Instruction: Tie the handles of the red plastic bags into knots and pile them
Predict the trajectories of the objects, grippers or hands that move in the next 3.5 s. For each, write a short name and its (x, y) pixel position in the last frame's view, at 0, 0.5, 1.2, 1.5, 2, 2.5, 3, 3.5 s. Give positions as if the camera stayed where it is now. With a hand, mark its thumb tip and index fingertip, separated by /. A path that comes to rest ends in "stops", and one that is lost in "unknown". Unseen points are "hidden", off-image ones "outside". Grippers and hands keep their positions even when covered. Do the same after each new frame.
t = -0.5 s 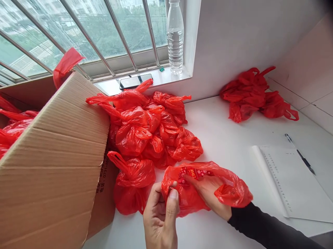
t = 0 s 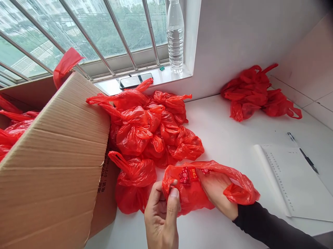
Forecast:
left hand: (179, 189)/(175, 186) (180, 191)/(179, 188) (165, 227)/(178, 214) (212, 246)/(210, 245) outside/(200, 225) (222, 223)/(202, 189) (182, 177)/(200, 191) (179, 193)/(189, 185)

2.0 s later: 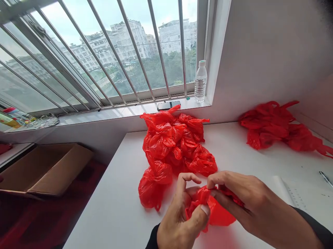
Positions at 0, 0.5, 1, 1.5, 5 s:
left hand: (209, 205)/(204, 190) (219, 197)/(209, 176) (196, 165)/(207, 177) (192, 183)/(200, 175) unknown
right hand: (214, 189)/(208, 194) (212, 187)/(196, 183) (209, 176)/(206, 178) (197, 177)/(190, 179) (247, 132)/(251, 129)

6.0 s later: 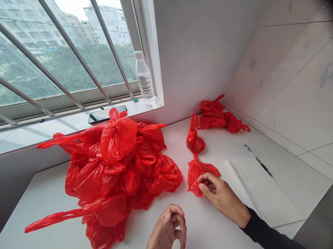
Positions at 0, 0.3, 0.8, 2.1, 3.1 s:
translucent red plastic bag with candies: (202, 176) (194, 191) (199, 191) (179, 212) (179, 215)
small red plastic bag: (195, 140) (195, 140) (205, 141) (208, 144) (208, 144)
left hand: (168, 213)/(181, 220) (189, 208)/(183, 198) (189, 212)/(192, 220) (165, 227)/(159, 210) (147, 240)/(146, 232)
right hand: (199, 185)/(198, 186) (194, 173)/(191, 173) (201, 155)/(201, 143) (203, 200)/(201, 198) (210, 198)/(207, 181)

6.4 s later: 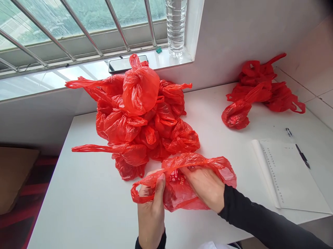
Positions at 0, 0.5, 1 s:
translucent red plastic bag with candies: hidden (189, 186) (196, 183)

